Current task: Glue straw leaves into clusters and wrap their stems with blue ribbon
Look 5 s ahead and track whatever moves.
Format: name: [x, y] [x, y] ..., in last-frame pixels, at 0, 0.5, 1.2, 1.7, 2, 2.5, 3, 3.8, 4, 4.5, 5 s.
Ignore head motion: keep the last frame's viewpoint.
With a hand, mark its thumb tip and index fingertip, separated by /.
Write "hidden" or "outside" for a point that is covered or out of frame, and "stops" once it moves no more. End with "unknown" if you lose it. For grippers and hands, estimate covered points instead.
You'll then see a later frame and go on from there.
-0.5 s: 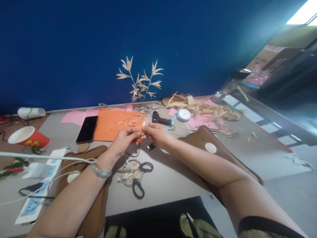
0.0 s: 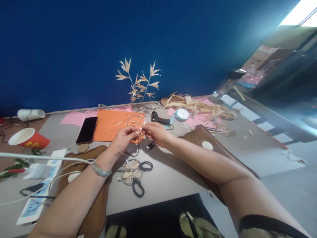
pale straw leaf cluster: [143, 126] [140, 124] [139, 121] [135, 118] [135, 117] [136, 118] [137, 117] [136, 119] stops
black hot glue gun: [158, 119] [158, 119] [157, 120] [159, 106] [153, 115] [152, 118] stops
left hand: [142, 132]/[140, 132] [139, 130]/[137, 130] [138, 129]/[135, 128] [134, 124]/[133, 125] stops
right hand: [141, 124]/[144, 131] [175, 122]/[175, 124] [162, 123]/[162, 120] [159, 113]/[160, 108] [154, 121]/[152, 121] [153, 125]/[151, 125] [154, 124]/[151, 123] [152, 127]/[151, 124] [153, 127]/[152, 126] [153, 125]/[153, 128] [153, 126]/[154, 129]

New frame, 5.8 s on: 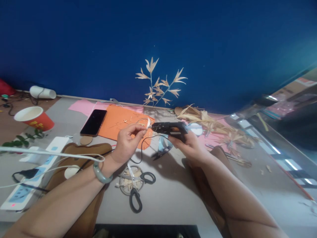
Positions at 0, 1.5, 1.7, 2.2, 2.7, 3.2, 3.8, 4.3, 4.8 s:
black hot glue gun: [169, 129] [167, 122] [166, 128] [166, 125] [150, 125] stops
left hand: [145, 131]/[146, 131] [144, 128]/[142, 128] [144, 128]/[143, 128] [145, 130]/[144, 130] [146, 130]/[145, 130] [149, 132]/[147, 132] [151, 135]/[149, 136] stops
right hand: [169, 137]/[168, 137] [173, 132]/[171, 123] [174, 135]/[172, 128] [172, 131]/[171, 126] [156, 131]/[153, 123] [152, 129]/[149, 128] [153, 129]/[152, 134] stops

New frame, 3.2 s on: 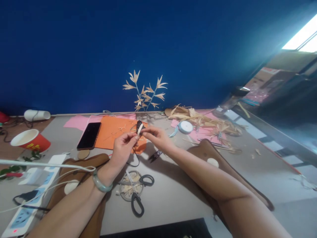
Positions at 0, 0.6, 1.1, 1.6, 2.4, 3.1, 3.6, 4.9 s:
pale straw leaf cluster: [140, 130] [142, 131] [143, 131] [143, 130] [144, 131] [126, 121] [120, 119] [118, 119]
left hand: [139, 136]/[139, 137] [142, 138]/[141, 140] [143, 138]/[141, 140] [143, 139]/[141, 140] [143, 139]/[142, 140] [128, 129]/[126, 128] [122, 127]/[121, 127] [120, 126]/[118, 126]
right hand: [143, 133]/[140, 133] [143, 133]/[143, 137] [143, 132]/[144, 136] [143, 133]/[144, 138] [143, 135]/[144, 137] [147, 141]/[145, 139] [129, 153]/[127, 153] [156, 144]/[153, 143]

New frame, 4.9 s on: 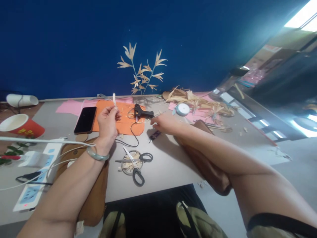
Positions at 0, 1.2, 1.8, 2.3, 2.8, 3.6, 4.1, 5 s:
pale straw leaf cluster: [114, 100] [132, 105] [138, 110] [139, 110] [139, 110] [138, 110] [139, 112] [136, 109]
left hand: [118, 107]/[115, 107] [131, 113]/[130, 114] [137, 116]/[137, 117] [139, 116]/[137, 118] [138, 117]/[136, 117] [139, 116]/[136, 117] [140, 117]/[139, 119] [136, 116]/[134, 116]
right hand: [155, 125]/[151, 124] [135, 119]/[138, 121] [139, 114]/[141, 117] [140, 112]/[141, 116] [138, 115]/[139, 119] stops

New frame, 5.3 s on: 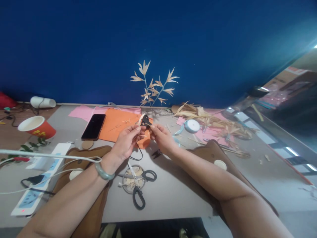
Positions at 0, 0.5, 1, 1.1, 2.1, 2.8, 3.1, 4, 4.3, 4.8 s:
pale straw leaf cluster: [140, 120] [150, 123] [149, 123] [149, 124] [150, 125] [149, 127] [151, 128] stops
left hand: [142, 127]/[141, 128] [147, 132]/[147, 131] [146, 133]/[146, 130] [147, 132]/[147, 131] [147, 134]/[148, 133] [147, 133]/[146, 133] [149, 136]/[148, 135] [151, 136]/[150, 136] stops
right hand: [151, 125]/[151, 130] [145, 129]/[146, 134] [147, 139]/[150, 139] [149, 140]/[153, 139] [148, 137]/[147, 136] [153, 136]/[155, 139] [154, 137]/[155, 138] [153, 132]/[157, 134] stops

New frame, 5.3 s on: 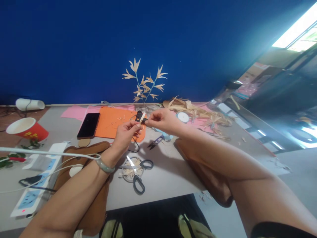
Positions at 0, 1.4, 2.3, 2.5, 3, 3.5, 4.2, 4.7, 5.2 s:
right hand: [146, 122]/[151, 125] [137, 122]/[140, 123] [139, 123]/[141, 124] [140, 123]/[142, 124] [140, 121]/[144, 123] stops

